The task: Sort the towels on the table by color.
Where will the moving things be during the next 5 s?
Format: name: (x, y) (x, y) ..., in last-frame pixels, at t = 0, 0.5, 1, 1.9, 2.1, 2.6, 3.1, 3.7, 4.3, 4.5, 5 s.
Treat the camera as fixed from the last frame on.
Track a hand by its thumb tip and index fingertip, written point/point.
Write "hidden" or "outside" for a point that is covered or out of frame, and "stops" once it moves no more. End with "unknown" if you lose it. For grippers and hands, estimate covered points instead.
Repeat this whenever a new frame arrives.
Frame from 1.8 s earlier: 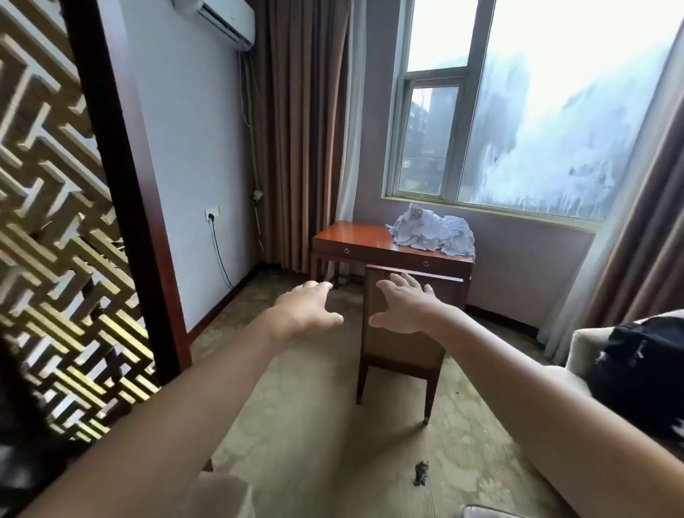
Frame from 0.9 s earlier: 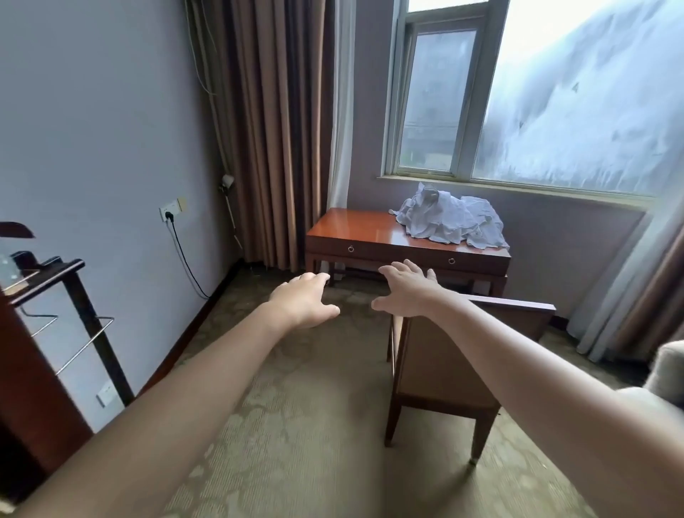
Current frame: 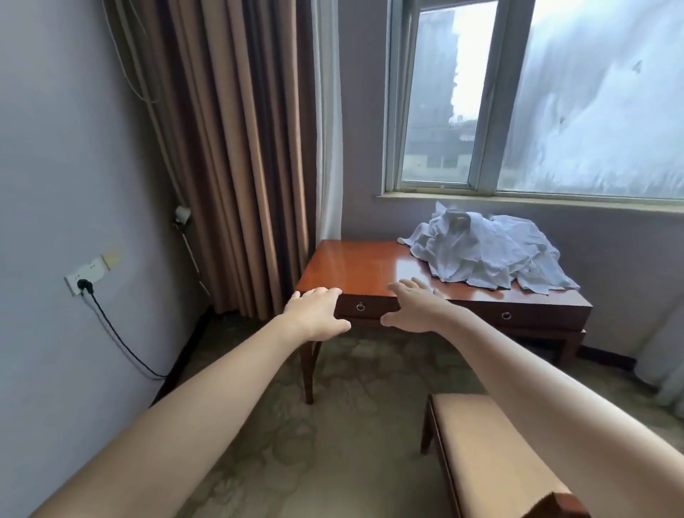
bunch of white towels with red logo: (462, 246) (462, 246) (462, 246) (462, 246) (462, 246) (455, 239) (456, 242) (435, 213) (354, 220) (343, 226) (350, 266)
left hand: (348, 321)/(339, 288) (369, 266)/(371, 249) (406, 227)/(406, 217) (440, 213)/(440, 209) (446, 212)/(446, 205) (455, 217)/(440, 216) (454, 224)/(444, 218) (433, 188)/(427, 185) (349, 188)/(341, 189) (337, 191)/(329, 192) (350, 250)/(344, 239)
right hand: (383, 316)/(388, 286) (395, 267)/(406, 251) (439, 229)/(446, 219) (462, 213)/(470, 208) (464, 211)/(472, 208) (462, 217)/(474, 216) (468, 226)/(472, 217) (439, 195)/(445, 186) (359, 194)/(360, 185) (346, 199)/(347, 191) (355, 248)/(350, 240)

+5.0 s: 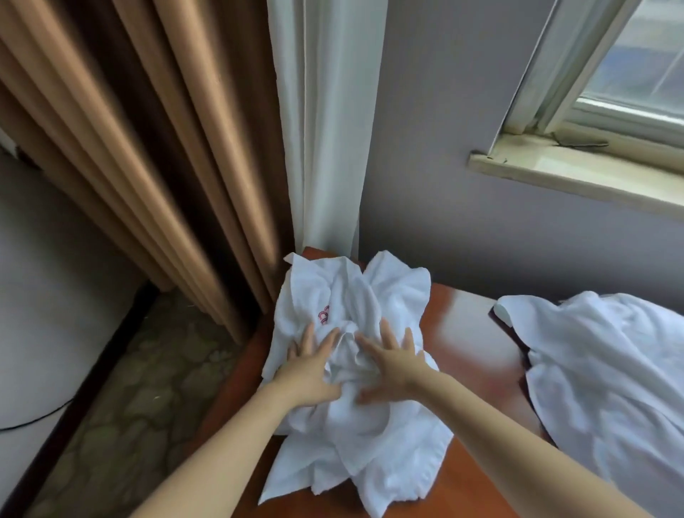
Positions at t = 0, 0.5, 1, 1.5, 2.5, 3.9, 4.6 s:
bunch of white towels with red logo: (348, 374) (345, 370) (340, 346) (289, 299) stops
bunch of plain white towels: hidden hidden hidden outside outside (584, 384) (333, 362)
left hand: (341, 389)/(339, 327) (323, 341)/(325, 295) (333, 321)/(324, 289) (525, 390)/(502, 333) outside/(667, 356) (652, 384)/(632, 316) (283, 356)/(249, 301)
right hand: (357, 399)/(355, 333) (356, 342)/(347, 298) (364, 335)/(365, 302) (559, 409)/(559, 353) outside outside (360, 348)/(347, 325)

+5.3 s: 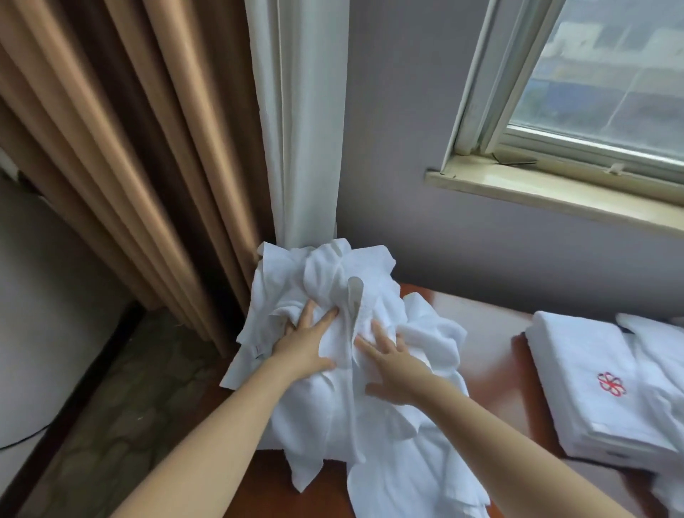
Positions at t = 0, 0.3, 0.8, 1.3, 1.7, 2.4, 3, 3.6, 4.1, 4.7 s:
bunch of plain white towels: (351, 368) (349, 356) (351, 355) (399, 327) stops
white terry towel with red flower: outside outside outside outside outside outside outside outside outside (334, 402)
left hand: (334, 365)/(335, 306) (336, 335)/(335, 288) (337, 328)/(335, 284) (447, 372)/(439, 330) (650, 427)/(636, 382) outside outside outside outside (321, 385)/(289, 318)
right hand: (370, 390)/(355, 337) (372, 354)/(352, 313) (372, 352)/(357, 311) (489, 398)/(476, 367) outside outside outside outside outside (379, 399)/(388, 349)

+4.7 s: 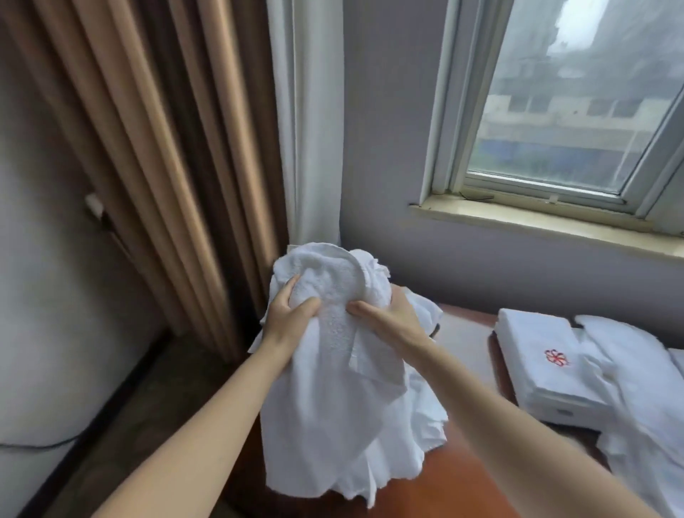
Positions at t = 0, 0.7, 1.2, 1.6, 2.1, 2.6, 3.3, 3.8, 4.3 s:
white terry towel with red flower: (331, 363) (315, 413) (296, 357) stops
plain white hand towel: (636, 385) (636, 385) (636, 385) (636, 385) (636, 385) (636, 385) (655, 415) (616, 366) (420, 339)
left hand: (316, 301)/(299, 273) (296, 370)/(283, 348) (416, 387)/(416, 360) (581, 408)/(574, 376) (682, 413)/(653, 374) (666, 384)/(607, 346) outside/(665, 320) outside/(680, 246) (449, 260)/(430, 220)
right hand: (350, 305)/(360, 289) (345, 399)/(325, 361) (450, 391)/(444, 371) (639, 426)/(625, 396) outside outside outside outside (481, 282)/(469, 272)

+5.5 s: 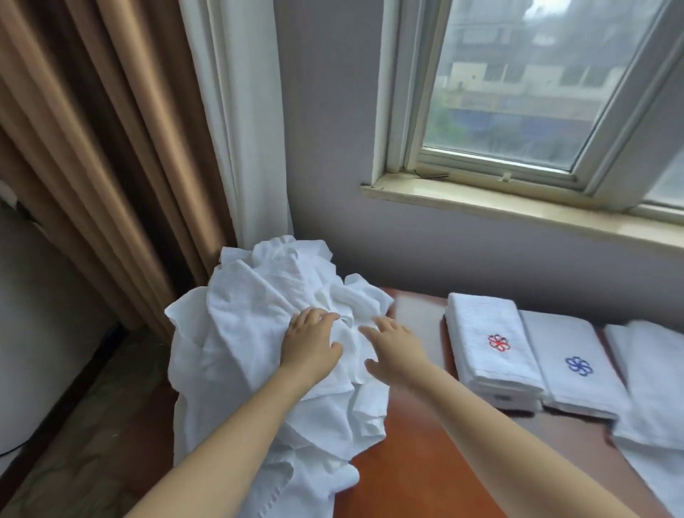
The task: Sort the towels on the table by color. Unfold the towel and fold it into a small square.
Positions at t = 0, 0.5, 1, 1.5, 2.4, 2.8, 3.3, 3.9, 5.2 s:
white towel with grey-brown flower: (657, 395) (657, 395) (657, 395) outside outside (667, 397) (503, 476) (528, 481) outside
left hand: (335, 338)/(338, 311) (576, 377)/(571, 347) outside (679, 404)/(657, 364) outside (643, 326)/(672, 329) (440, 456)/(445, 451) (518, 494)/(529, 469) outside
right hand: (368, 357)/(360, 323) (626, 393)/(617, 360) outside outside outside outside (517, 498)/(505, 486) outside/(570, 502) outside

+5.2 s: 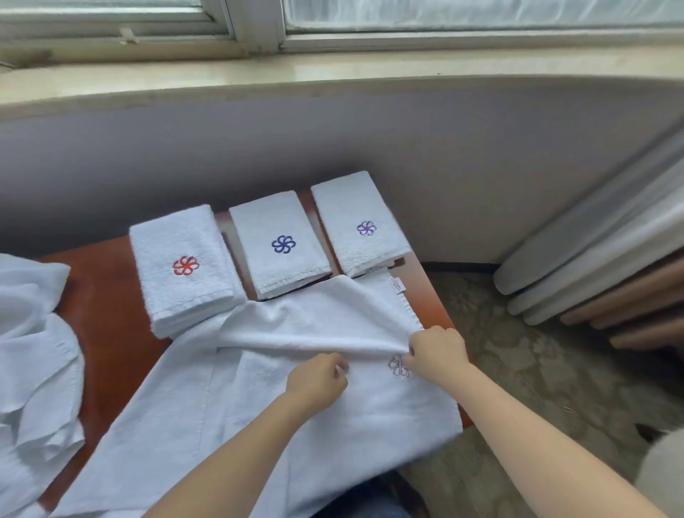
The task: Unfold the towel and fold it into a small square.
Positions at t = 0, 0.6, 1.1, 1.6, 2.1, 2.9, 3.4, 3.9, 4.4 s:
white towel with grey-brown flower: (299, 411) (295, 405) (301, 386) (312, 442) (318, 462) (327, 403) (317, 407) (322, 409) (309, 404)
left hand: (336, 372)/(347, 366) (306, 316)/(308, 302) (307, 308)/(314, 274) (302, 318)/(294, 318) (320, 385)/(317, 381) (346, 345)/(343, 317) (332, 350)/(340, 340) (145, 453)/(168, 438) (102, 459)/(111, 417)
right hand: (410, 350)/(417, 354) (354, 296)/(335, 273) (360, 279)/(356, 275) (388, 291)/(386, 289) (403, 360)/(394, 356) (380, 337)/(378, 306) (362, 337)/(353, 314) (203, 460)/(185, 434) (173, 435)/(183, 436)

